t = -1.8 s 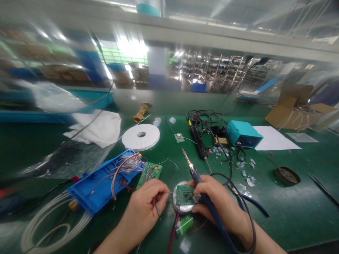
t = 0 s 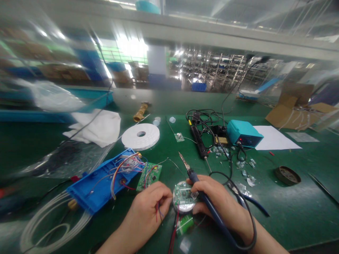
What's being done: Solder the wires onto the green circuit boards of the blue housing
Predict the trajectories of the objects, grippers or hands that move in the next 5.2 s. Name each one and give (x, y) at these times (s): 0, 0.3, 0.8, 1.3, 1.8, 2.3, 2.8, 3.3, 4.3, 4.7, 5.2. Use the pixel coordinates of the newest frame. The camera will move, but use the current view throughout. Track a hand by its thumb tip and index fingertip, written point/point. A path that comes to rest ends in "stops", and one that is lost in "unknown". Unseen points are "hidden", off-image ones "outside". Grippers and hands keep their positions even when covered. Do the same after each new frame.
blue-handled soldering iron: (206, 198) (208, 195) (232, 201) (232, 195) (231, 195) (231, 195) (234, 194) (178, 205) (195, 199) (229, 200) (231, 195)
green circuit board with white label: (186, 194) (187, 194) (186, 191) (186, 191) (186, 191) (186, 191) (186, 191) (186, 191) (179, 192) (184, 191) (184, 191)
bunch of thin colored wires: (159, 210) (160, 211) (160, 211) (161, 208) (161, 208) (161, 208) (161, 209) (162, 209) (158, 207) (159, 204) (160, 203)
right hand: (193, 210)/(193, 196) (196, 212)/(196, 193) (223, 205)/(214, 183) (224, 192)/(215, 190) (222, 190)/(213, 189) (224, 191)/(215, 190) (229, 194)/(220, 187) (170, 224)/(168, 228) (187, 199)/(182, 198) (220, 206)/(217, 183) (222, 194)/(215, 188)

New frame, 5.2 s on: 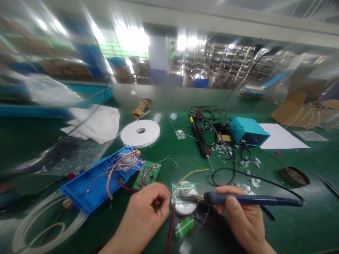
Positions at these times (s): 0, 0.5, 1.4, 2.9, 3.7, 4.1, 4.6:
blue-handled soldering iron: (237, 200) (234, 198) (233, 198) (188, 197) (238, 195) (232, 196) (228, 195)
green circuit board with white label: (184, 192) (184, 192) (184, 192) (175, 194) (180, 190) stops
bunch of thin colored wires: (158, 205) (158, 205) (157, 205) (154, 203) (152, 198) stops
left hand: (167, 200)/(169, 206) (166, 199)/(168, 205) (166, 198)/(169, 204) (168, 198)/(172, 200) (165, 194)/(166, 194) stops
right hand: (227, 198)/(218, 191) (223, 198)/(215, 190) (224, 198)/(216, 190) (182, 203)/(177, 207) (230, 188)/(218, 185) (222, 189)/(210, 188) (218, 190)/(206, 188)

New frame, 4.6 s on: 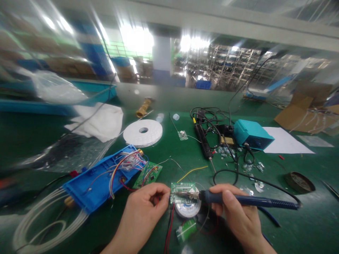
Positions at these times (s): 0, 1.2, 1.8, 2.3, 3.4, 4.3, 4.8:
blue-handled soldering iron: (235, 200) (234, 199) (240, 199) (236, 202) (241, 214) (177, 217) (191, 210)
green circuit board with white label: (183, 192) (183, 192) (183, 192) (183, 192) (183, 192) (183, 192) (175, 195)
bunch of thin colored wires: (155, 200) (157, 201) (157, 201) (159, 202) (163, 202) (161, 209) (162, 205)
right hand: (224, 193)/(211, 191) (224, 194)/(212, 192) (230, 192)/(219, 191) (225, 197)/(212, 194) (227, 209)/(217, 202) (169, 241)/(163, 239) (186, 209)/(179, 209)

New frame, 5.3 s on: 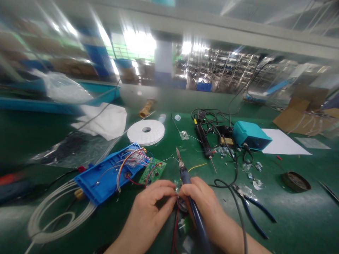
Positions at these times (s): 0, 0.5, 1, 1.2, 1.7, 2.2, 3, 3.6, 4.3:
blue-handled soldering iron: (192, 203) (226, 197) (234, 191) (233, 191) (232, 191) (232, 191) (247, 190) (214, 191) (221, 214)
green circuit board with white label: (179, 188) (186, 188) (186, 188) (186, 188) (186, 188) (186, 188) (186, 188) (187, 188) (195, 195)
bunch of thin colored wires: (172, 195) (170, 192) (168, 194) (168, 193) (167, 195) (168, 194) (168, 196) (168, 198) (178, 206)
left hand: (174, 197)/(179, 198) (170, 197)/(172, 202) (171, 194)/(174, 199) (171, 195)/(173, 199) (171, 195)/(173, 199) (171, 194)/(174, 199) (172, 195)/(174, 199) (172, 196)/(174, 201) (113, 195)/(114, 174)
right hand: (186, 201)/(180, 201) (212, 196)/(209, 177) (225, 189)/(215, 185) (223, 189)/(214, 186) (221, 189)/(213, 186) (222, 190)/(214, 187) (231, 187)/(224, 176) (203, 201)/(199, 184) (201, 214)/(210, 199)

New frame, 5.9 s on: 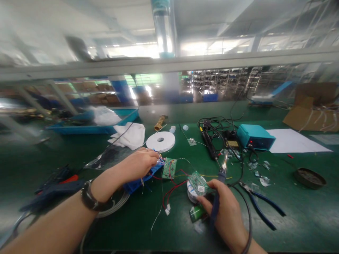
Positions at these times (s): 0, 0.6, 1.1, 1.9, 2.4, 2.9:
blue-handled soldering iron: (217, 198) (217, 197) (217, 197) (218, 174) (217, 163) (210, 164)
green circuit board with white label: (199, 183) (199, 184) (199, 184) (200, 168) (198, 163) (201, 181)
red and black lead with white connector: (172, 190) (172, 190) (172, 190) (172, 190) (174, 159) (173, 183)
left hand: (153, 162)/(155, 168) (171, 177)/(174, 178) (174, 185)/(174, 186) (169, 178)/(173, 182) (165, 162)/(165, 157) (168, 154)/(167, 153)
right hand: (203, 197)/(208, 185) (203, 197)/(208, 186) (203, 197)/(208, 186) (206, 171)/(210, 164) (203, 158)/(207, 152) (199, 169)/(199, 161)

